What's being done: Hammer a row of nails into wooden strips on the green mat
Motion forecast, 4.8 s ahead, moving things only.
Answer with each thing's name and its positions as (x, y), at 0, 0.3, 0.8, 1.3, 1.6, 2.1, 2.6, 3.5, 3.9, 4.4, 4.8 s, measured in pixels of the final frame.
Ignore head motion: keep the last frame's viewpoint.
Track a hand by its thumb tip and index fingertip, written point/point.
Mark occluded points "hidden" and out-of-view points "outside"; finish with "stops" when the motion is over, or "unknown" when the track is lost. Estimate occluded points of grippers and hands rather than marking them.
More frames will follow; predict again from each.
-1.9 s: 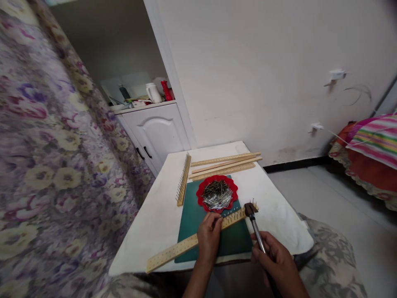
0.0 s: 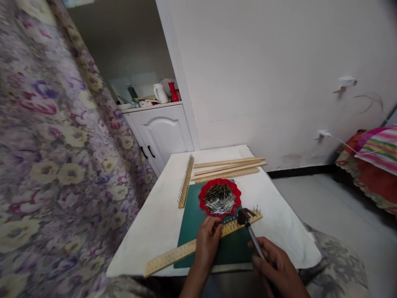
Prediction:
claw hammer with metal shaft: (254, 241) (259, 239) (260, 238) (262, 236) (262, 239) (262, 242) (262, 241) (241, 247) (238, 247) (257, 245) (257, 241)
small metal nail: hidden hidden hidden (237, 237) (247, 259) (246, 257) (225, 227) (225, 228) (225, 228) hidden hidden
left hand: (221, 223)/(224, 223) (221, 205)/(224, 205) (220, 201)/(222, 204) (227, 236)/(231, 242) (242, 260)/(242, 264) (238, 254)/(236, 254) (225, 227)/(227, 231) (225, 229)/(227, 236) (224, 229)/(227, 236) (217, 220)/(221, 220) (226, 204)/(228, 204)
right hand: (250, 254)/(249, 248) (257, 252)/(253, 250) (259, 253)/(255, 250) (255, 248)/(255, 240) (255, 252)/(256, 243) (255, 254)/(255, 245) (257, 253)/(255, 245) (240, 268)/(239, 260) (239, 268)/(237, 260) (256, 262)/(253, 256) (257, 258)/(253, 255)

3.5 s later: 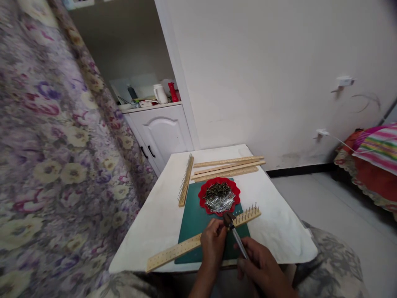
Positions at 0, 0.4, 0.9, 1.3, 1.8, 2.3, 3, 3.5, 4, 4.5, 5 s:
claw hammer with metal shaft: (239, 243) (236, 242) (255, 240) (255, 236) (254, 235) (258, 232) (261, 237) (257, 238) (256, 238) (249, 241) (231, 240)
small metal nail: hidden hidden hidden hidden hidden hidden (247, 253) (220, 223) stops
left hand: (224, 226)/(227, 232) (223, 227)/(226, 233) (216, 217)/(220, 218) (225, 202)/(227, 202) (221, 202)/(222, 205) (239, 250)/(241, 257) (244, 257)/(242, 254) (220, 224)/(221, 228) (221, 222)/(223, 226) (221, 223)/(223, 227) (219, 225)/(221, 231)
right hand: (239, 262)/(237, 255) (237, 262)/(235, 255) (253, 256)/(251, 251) (255, 253)/(251, 250) (253, 252)/(251, 248) (250, 244)/(251, 234) (253, 249)/(255, 239) (252, 251)/(251, 242) (250, 251)/(249, 242) (244, 255)/(243, 250) (230, 256)/(228, 249)

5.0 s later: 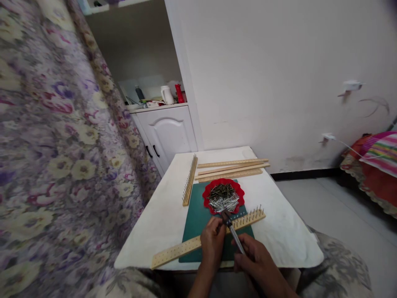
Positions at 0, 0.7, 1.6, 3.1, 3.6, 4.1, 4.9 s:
claw hammer with metal shaft: (236, 239) (259, 237) (261, 236) (266, 239) (265, 239) (267, 238) (254, 244)
small metal nail: hidden hidden hidden (250, 256) (225, 227) stops
left hand: (223, 225)/(225, 231) (222, 209)/(225, 210) (223, 204)/(224, 206) (250, 260)/(246, 256) (225, 228)/(227, 232) stops
right hand: (236, 255)/(234, 248) (258, 252)/(254, 248) (260, 251)/(256, 247) (259, 249)/(259, 241) (261, 248)/(259, 241) (261, 248)/(259, 240) (250, 258)/(249, 252)

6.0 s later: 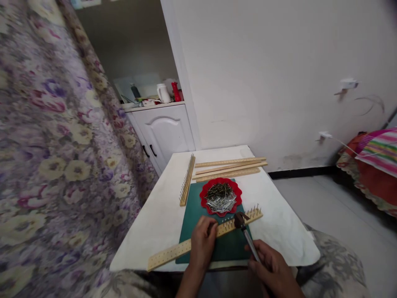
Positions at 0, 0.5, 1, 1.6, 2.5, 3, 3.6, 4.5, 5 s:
claw hammer with metal shaft: (251, 243) (255, 239) (255, 239) (257, 238) (256, 244) (257, 242) (252, 243) (231, 241) (254, 239)
small metal nail: hidden hidden hidden (220, 214) (248, 263) (218, 224) (219, 224) (218, 224) hidden
left hand: (215, 224)/(218, 226) (221, 201)/(221, 202) (220, 203)/(222, 205) (218, 209)/(217, 211) (248, 265)/(251, 273) (218, 223)/(219, 226) (219, 224)/(220, 227) (218, 226)/(221, 229) (214, 212)/(217, 213)
right hand: (248, 261)/(246, 253) (253, 255)/(250, 250) (253, 256)/(252, 251) (249, 249)/(249, 241) (250, 259)/(249, 249) (252, 256)/(252, 247) (246, 257)/(247, 249) (230, 259)/(227, 250) (251, 252)/(248, 248)

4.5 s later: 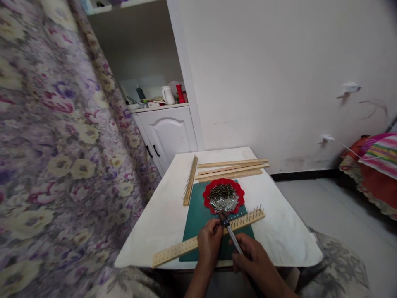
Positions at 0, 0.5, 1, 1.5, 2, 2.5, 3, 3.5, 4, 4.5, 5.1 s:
claw hammer with metal shaft: (234, 239) (257, 238) (259, 239) (260, 233) (261, 237) (261, 239) (259, 241) (244, 242) (237, 243) (257, 238) (260, 236)
small metal nail: hidden hidden hidden hidden (248, 255) (223, 230) (223, 227) (225, 227) (224, 228) hidden hidden
left hand: (221, 225)/(224, 228) (217, 211)/(220, 212) (221, 206)/(220, 208) (229, 232)/(231, 237) (243, 257)/(241, 258) (223, 232)/(223, 235) (224, 228)/(225, 232) (225, 228)/(227, 232) (223, 229)/(224, 237) (220, 227)/(222, 230) (224, 203)/(225, 204)
right hand: (233, 257)/(231, 248) (254, 250)/(251, 247) (256, 252)/(256, 248) (254, 244)/(253, 238) (255, 248)/(255, 241) (256, 248)/(254, 243) (254, 251)/(253, 245) (244, 259)/(243, 252) (240, 265)/(235, 255) (252, 253)/(251, 249) (258, 250)/(257, 246)

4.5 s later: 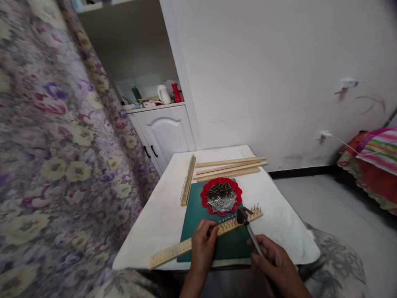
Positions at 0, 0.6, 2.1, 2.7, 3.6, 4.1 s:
claw hammer with metal shaft: (253, 238) (257, 235) (256, 236) (254, 239) (250, 239) (228, 241)
small metal nail: hidden hidden (241, 254) (214, 225) stops
left hand: (217, 227)/(220, 230) (222, 202)/(223, 203) (244, 258)/(242, 260) (214, 225)/(215, 230) (216, 226)/(218, 229) (215, 227)/(217, 233)
right hand: (249, 253)/(248, 248) (255, 249)/(254, 245) (250, 247)/(251, 240) (249, 249)/(248, 244) (245, 251)/(244, 247) (229, 258)/(223, 248)

